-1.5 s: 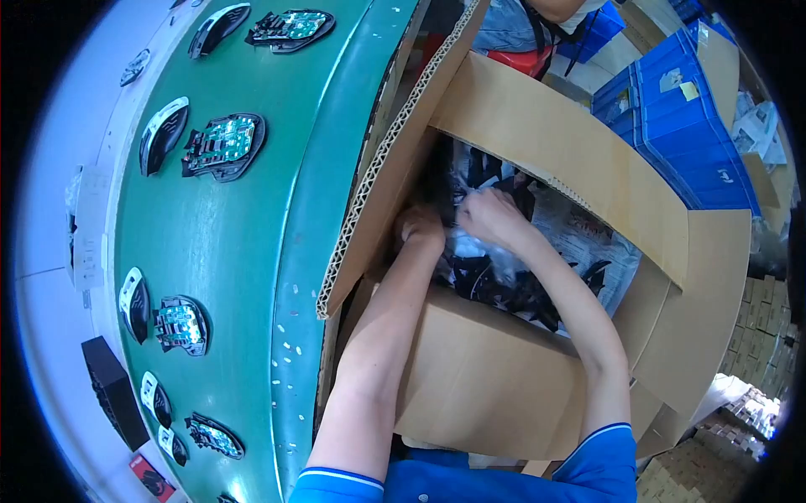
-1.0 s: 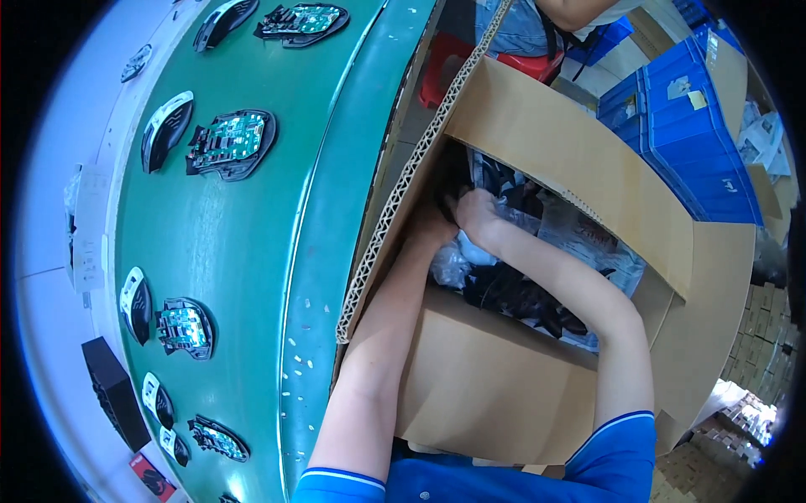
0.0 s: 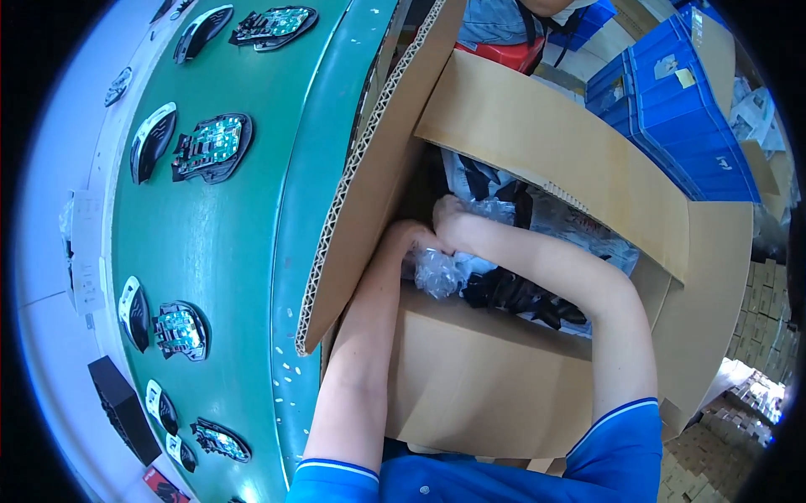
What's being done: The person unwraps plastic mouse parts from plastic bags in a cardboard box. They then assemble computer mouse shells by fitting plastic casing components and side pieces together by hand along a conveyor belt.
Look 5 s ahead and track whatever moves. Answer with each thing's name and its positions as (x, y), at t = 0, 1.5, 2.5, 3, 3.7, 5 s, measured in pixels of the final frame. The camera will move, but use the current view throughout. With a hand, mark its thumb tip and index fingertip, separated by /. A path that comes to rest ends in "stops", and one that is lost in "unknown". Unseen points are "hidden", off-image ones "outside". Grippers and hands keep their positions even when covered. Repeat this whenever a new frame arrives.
bunch of clear plastic bags: (435, 272) (450, 316) (473, 311) (470, 320) (421, 316) (451, 303)
bunch of clear plastic bags: hidden (590, 336) (563, 332) (626, 347) (550, 341) (605, 335)
left hand: (445, 262)/(431, 251) (476, 266)/(479, 227) (513, 273)/(509, 267) (505, 272)/(490, 261) (438, 269)/(433, 244) (452, 265)/(442, 257)
right hand: (451, 251)/(448, 231) (598, 295)/(594, 288) (556, 327)/(558, 322) (626, 308)/(621, 308) (539, 322)/(538, 307) (621, 301)/(607, 287)

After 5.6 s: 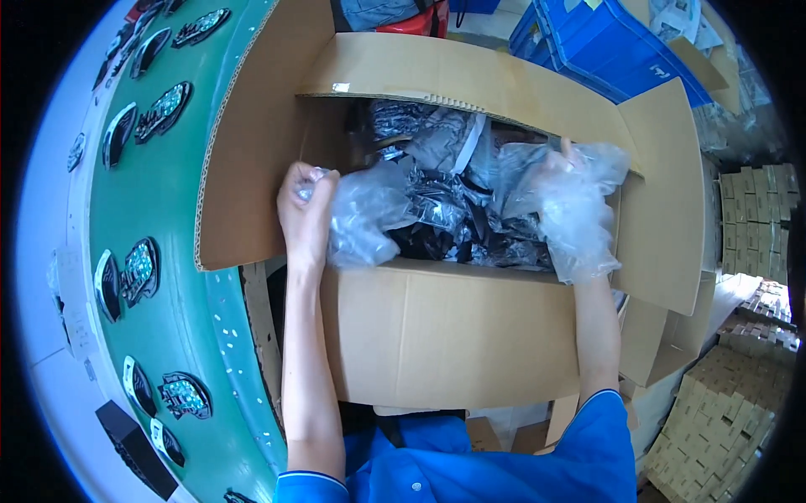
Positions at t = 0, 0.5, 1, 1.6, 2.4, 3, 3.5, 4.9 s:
bunch of clear plastic bags: (361, 216) (433, 271) (365, 237) (393, 256) (393, 228) (391, 228) (375, 233) (437, 287)
bunch of clear plastic bags: (569, 207) (545, 226) (531, 223) (511, 248) (506, 228) (512, 242) (514, 254) (512, 305)
left hand: (333, 173)/(325, 184) (475, 222)/(461, 188) (417, 230)/(435, 213) (397, 198)/(398, 194) (399, 212)/(406, 200) (446, 238)/(438, 241) (433, 241)/(438, 224) (474, 224)/(476, 226)
right hand: (569, 160)/(556, 142) (540, 171)/(521, 150) (514, 156)/(508, 172) (488, 196)/(500, 210) (496, 180)/(506, 183) (488, 207)/(491, 193) (476, 211)/(482, 213) (482, 282)/(478, 274)

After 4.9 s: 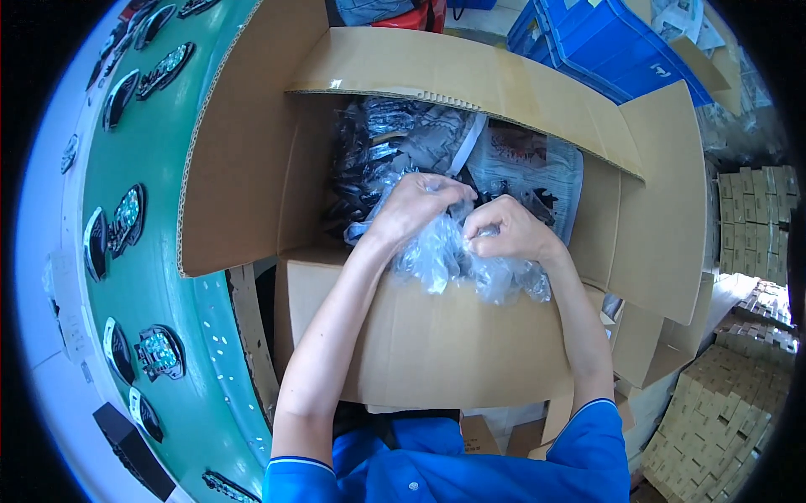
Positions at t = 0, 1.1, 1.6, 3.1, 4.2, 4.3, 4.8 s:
bunch of clear plastic bags: (428, 254) (393, 218) (392, 228) (386, 224) (396, 222) (392, 217) (406, 272)
bunch of clear plastic bags: (506, 274) (555, 263) (561, 253) (529, 231) (547, 243) (531, 246) (535, 258)
left hand: (466, 187)/(468, 194) (391, 173)/(387, 172) (396, 190)/(388, 148) (389, 194)/(390, 170) (380, 203)/(369, 196) (370, 203)/(366, 182) (437, 232)/(424, 199)
right hand: (475, 249)/(471, 242) (539, 238)/(543, 222) (543, 203)/(536, 206) (516, 217)/(515, 214) (530, 203)/(532, 191) (506, 213)/(515, 195) (521, 205)/(508, 197)

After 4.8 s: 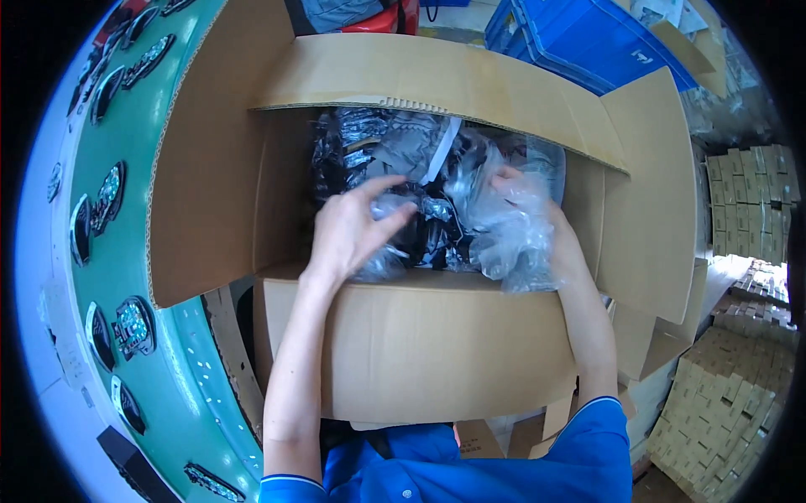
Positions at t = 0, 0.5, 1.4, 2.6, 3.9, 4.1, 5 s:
bunch of clear plastic bags: (380, 251) (433, 270) (461, 272) (415, 310) (354, 304) (351, 304) (353, 298)
bunch of clear plastic bags: (514, 233) (501, 261) (504, 260) (502, 299) (491, 303) (489, 306) (470, 316)
left hand: (408, 207)/(396, 178) (462, 228)/(444, 216) (454, 235)/(442, 234) (434, 236)/(427, 226) (443, 273)/(432, 262) (440, 280)/(433, 269) (434, 289)/(431, 287)
right hand: (494, 179)/(481, 174) (476, 208)/(468, 211) (480, 190)/(474, 180) (470, 239)/(463, 229) (479, 236)/(489, 229) (475, 247)/(484, 236) (477, 283)/(475, 271)

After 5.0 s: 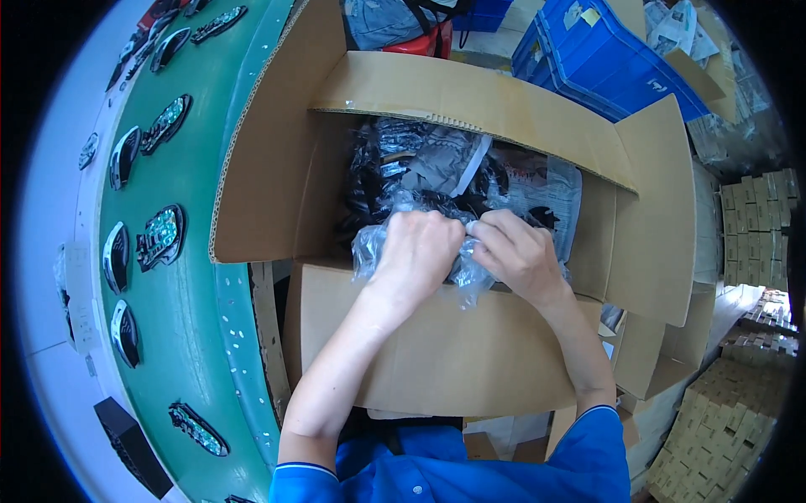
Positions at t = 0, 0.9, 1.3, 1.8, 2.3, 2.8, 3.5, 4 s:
bunch of clear plastic bags: (371, 249) (398, 232) (379, 234) (401, 214) (416, 228) (413, 240) (487, 300) (475, 378)
bunch of clear plastic bags: (472, 270) (528, 294) (524, 247) (514, 226) (539, 241) (560, 234) (513, 314) (477, 391)
left hand: (443, 249)/(441, 246) (410, 187)/(400, 187) (368, 202)/(372, 178) (451, 219)/(449, 223) (429, 195)/(422, 186) (403, 183)/(413, 185) (468, 242)/(473, 267) (474, 266)/(513, 256)
right hand: (481, 243)/(478, 228) (516, 263)/(504, 257) (511, 215)/(512, 211) (503, 195)/(501, 189) (529, 193)/(521, 188) (559, 194)/(545, 181) (504, 257)/(489, 236) (489, 368)/(517, 352)

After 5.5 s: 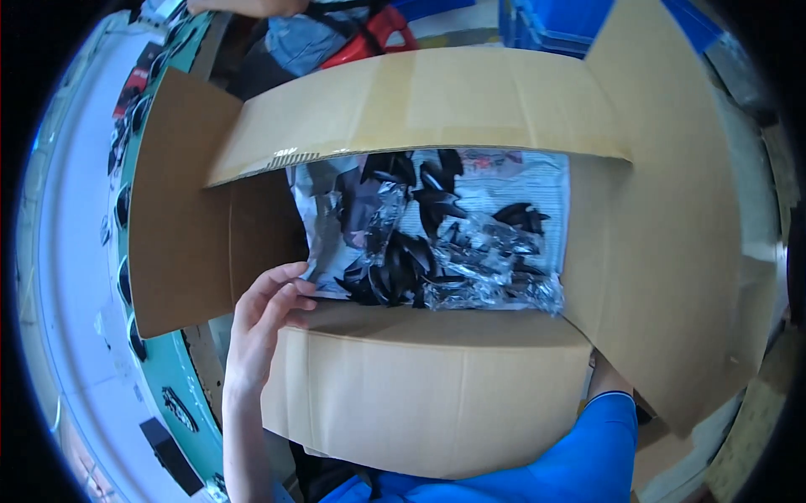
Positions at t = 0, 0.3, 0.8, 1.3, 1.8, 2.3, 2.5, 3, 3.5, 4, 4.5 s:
clear bag of black mouse parts: (481, 249) (481, 249) (481, 249) (481, 249) (473, 256) (457, 234) (450, 238) (492, 242) hidden hidden hidden
crumpled clear plastic bag: (384, 216) (384, 216) (384, 216) (384, 216) (384, 216) (383, 223) (383, 226) (425, 205) (381, 218) (392, 214) (379, 216)
left hand: (292, 287)/(305, 267) (324, 294)/(330, 279) (315, 284)/(314, 262) (377, 268)/(380, 238) (448, 280)/(456, 279) (361, 236)/(370, 226) (342, 232)/(339, 190) (379, 223)/(386, 217) (297, 198)/(298, 173) (376, 273)/(375, 247) (349, 238)/(347, 234)
right hand: (561, 196)/(567, 198) (541, 205)/(548, 205) (594, 250)/(603, 247) (563, 414)/(562, 395) (494, 261)/(501, 259) (482, 204)/(489, 217) (486, 200)/(482, 211) (492, 192)/(504, 179) (428, 234)/(425, 228) (428, 183)/(427, 176) (413, 240)/(403, 226)

